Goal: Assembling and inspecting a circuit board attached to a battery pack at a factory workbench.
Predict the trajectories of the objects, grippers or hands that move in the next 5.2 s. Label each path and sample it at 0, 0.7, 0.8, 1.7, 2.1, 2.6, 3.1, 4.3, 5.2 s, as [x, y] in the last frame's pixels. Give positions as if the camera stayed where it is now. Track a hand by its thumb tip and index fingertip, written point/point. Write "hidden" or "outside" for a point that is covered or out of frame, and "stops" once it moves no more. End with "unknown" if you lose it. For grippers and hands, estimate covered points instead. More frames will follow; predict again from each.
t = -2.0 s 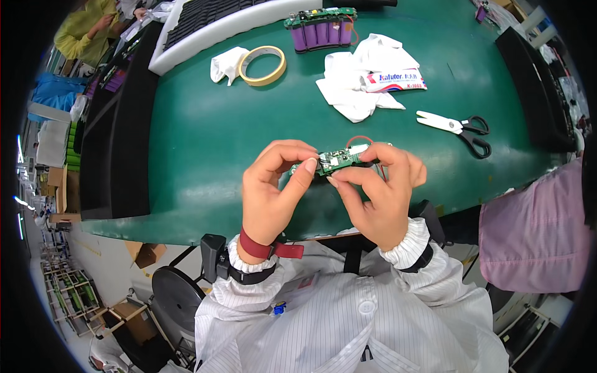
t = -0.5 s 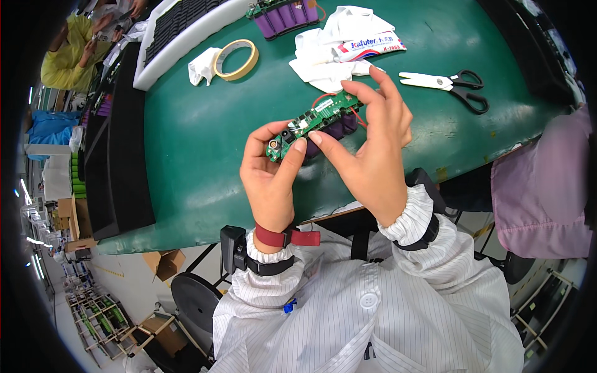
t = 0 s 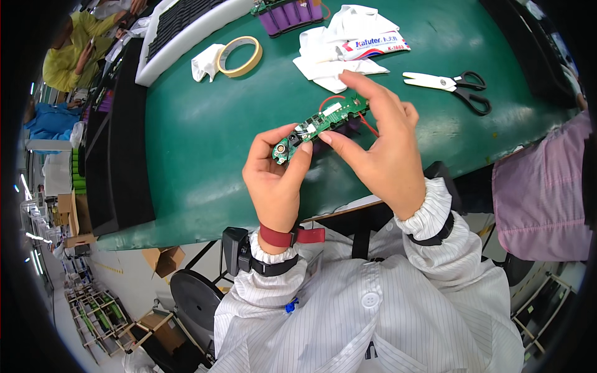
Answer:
purple battery pack with green circuit board: [322, 125] [317, 127] [314, 128] [314, 126] [318, 125] [320, 125] [318, 128] [308, 132] [323, 132]
left hand: [304, 144]/[294, 125] [296, 110]/[290, 100] [294, 109]/[289, 98] [317, 126]/[310, 114] [318, 128]/[311, 113] [318, 127]/[312, 112] [318, 131]/[313, 116] [306, 133]/[293, 123] [307, 145]/[293, 127]
right hand: [333, 138]/[353, 74] [329, 107]/[335, 91] [332, 102]/[334, 86] [330, 122]/[335, 110] [342, 126]/[343, 116] [344, 122]/[331, 103] [338, 126]/[338, 116] [334, 132]/[330, 115] [434, 144]/[433, 123]

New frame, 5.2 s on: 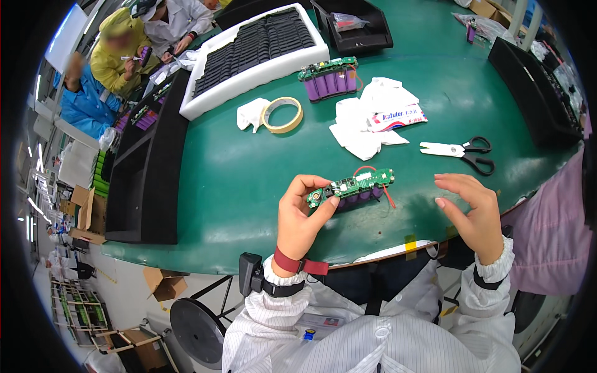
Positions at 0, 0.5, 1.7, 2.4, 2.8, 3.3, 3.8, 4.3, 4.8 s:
left hand: [336, 200]/[326, 184] [325, 214]/[298, 172] [359, 195]/[355, 200] [368, 211]/[365, 210] [363, 220]/[360, 218] [361, 206]/[358, 204] [291, 184]/[293, 182] [367, 185]/[367, 190] [371, 186]/[368, 193]
right hand: [442, 202]/[441, 184] [442, 199]/[441, 191] [387, 217]/[390, 213] [386, 222]/[387, 217] [389, 221]/[391, 217] [392, 211]/[394, 204] [383, 228]/[389, 220] [384, 228]/[391, 215] [389, 225]/[396, 211]

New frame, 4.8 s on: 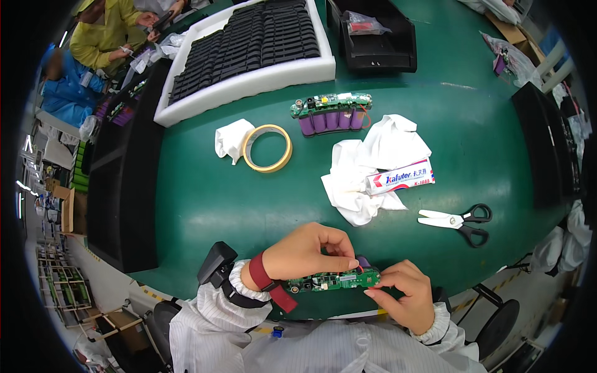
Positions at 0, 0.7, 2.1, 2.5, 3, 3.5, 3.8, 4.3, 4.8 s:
purple battery pack with green circuit board: [331, 114] [331, 114] [335, 147] [335, 139] [333, 114] [326, 114] stops
left hand: [356, 265]/[352, 265] [345, 256]/[350, 265] [270, 204]/[285, 214] [271, 206]/[286, 215] [327, 285]/[342, 252] [334, 304]/[349, 265] [334, 311]/[354, 268] [333, 314]/[353, 271] [334, 310]/[353, 274]
right hand: [366, 294]/[376, 286] [370, 282]/[372, 264] [370, 147]/[356, 136] [364, 145]/[359, 132] [353, 125]/[360, 118] [401, 246]/[400, 234] [371, 311]/[370, 296] stops

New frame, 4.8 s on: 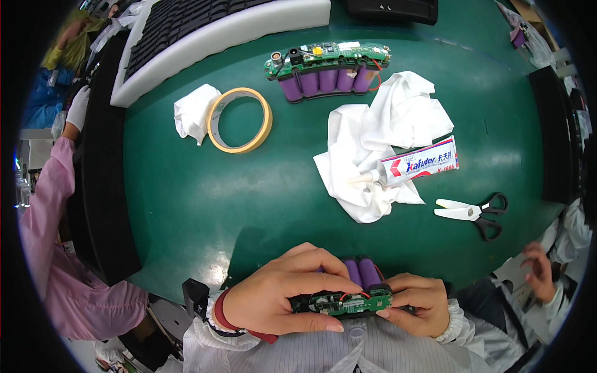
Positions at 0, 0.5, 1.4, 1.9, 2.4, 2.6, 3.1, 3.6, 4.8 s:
purple battery pack with green circuit board: [341, 297] [339, 283] [299, 261] [299, 261] [299, 261] [299, 261] [299, 261] [299, 261] [304, 270]
left hand: [336, 331]/[359, 291] [316, 317]/[339, 281] [161, 175]/[167, 178] [159, 172]/[165, 174] [156, 166]/[162, 169] [154, 172]/[160, 178] [153, 175]/[157, 178] [223, 208]/[233, 182] [308, 272]/[309, 245]
right hand: [378, 314]/[379, 305] [369, 295]/[371, 285] [452, 250]/[454, 235] [405, 248]/[394, 242] [418, 239]/[406, 236] [417, 240]/[404, 236] [412, 247]/[399, 243] [390, 254]/[386, 233] [340, 284]/[349, 275]

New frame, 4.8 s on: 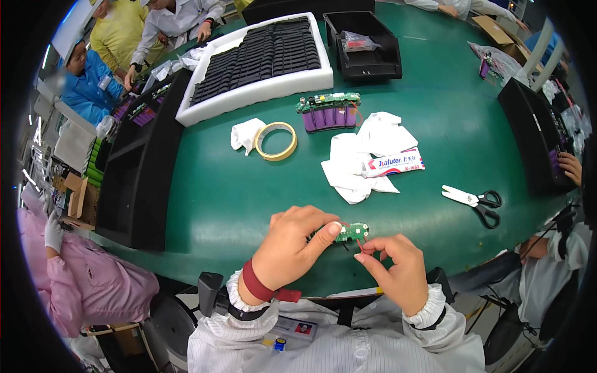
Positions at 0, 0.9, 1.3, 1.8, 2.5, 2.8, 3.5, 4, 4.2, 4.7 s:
purple battery pack with green circuit board: [331, 233] [331, 236] [336, 234] [335, 237] [334, 234] [334, 236] [341, 236] [342, 246] [340, 244] [338, 239]
left hand: [335, 226]/[334, 220] [348, 246]/[344, 223] [344, 249]/[340, 224] [338, 245]/[335, 222] [337, 241]/[334, 224] [336, 244]/[334, 226] [331, 220]/[323, 209] [342, 216]/[324, 204] [339, 211]/[323, 202] [337, 211]/[328, 205]
right hand: [360, 258]/[366, 248] [359, 250]/[365, 245] [364, 249]/[368, 244] [368, 243]/[370, 239] [373, 239]/[374, 235] [373, 242]/[374, 237] [365, 233]/[369, 225] [374, 239]/[375, 237] [374, 238]/[375, 236] [367, 231]/[367, 229]

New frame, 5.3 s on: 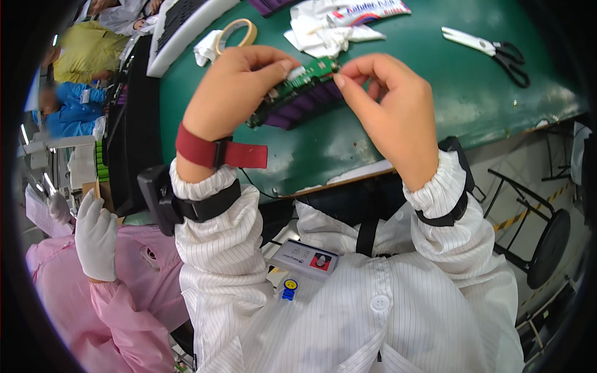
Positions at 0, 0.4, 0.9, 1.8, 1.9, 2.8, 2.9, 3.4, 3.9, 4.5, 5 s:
purple battery pack with green circuit board: [297, 95] [298, 99] [298, 98] [301, 85] [301, 85] [307, 82] [307, 83] [317, 90] [302, 109] [308, 130] [298, 125]
left hand: [284, 62]/[287, 66] [298, 77]/[298, 78] [297, 75]/[297, 75] [303, 93]/[303, 61] [307, 91]/[304, 59] [331, 83]/[316, 67] [333, 82]/[317, 67] [331, 87]/[323, 69] [332, 135]/[287, 119] [300, 183]/[304, 152] [303, 149]/[264, 111]
right hand: [343, 81]/[347, 76] [348, 86]/[353, 81] [348, 85]/[351, 80] [342, 73]/[347, 67] [340, 72]/[346, 66] [345, 83]/[348, 81] [348, 83]/[352, 78] [348, 94]/[343, 84] [349, 110]/[336, 97] [359, 138]/[343, 118] [348, 140]/[338, 122]

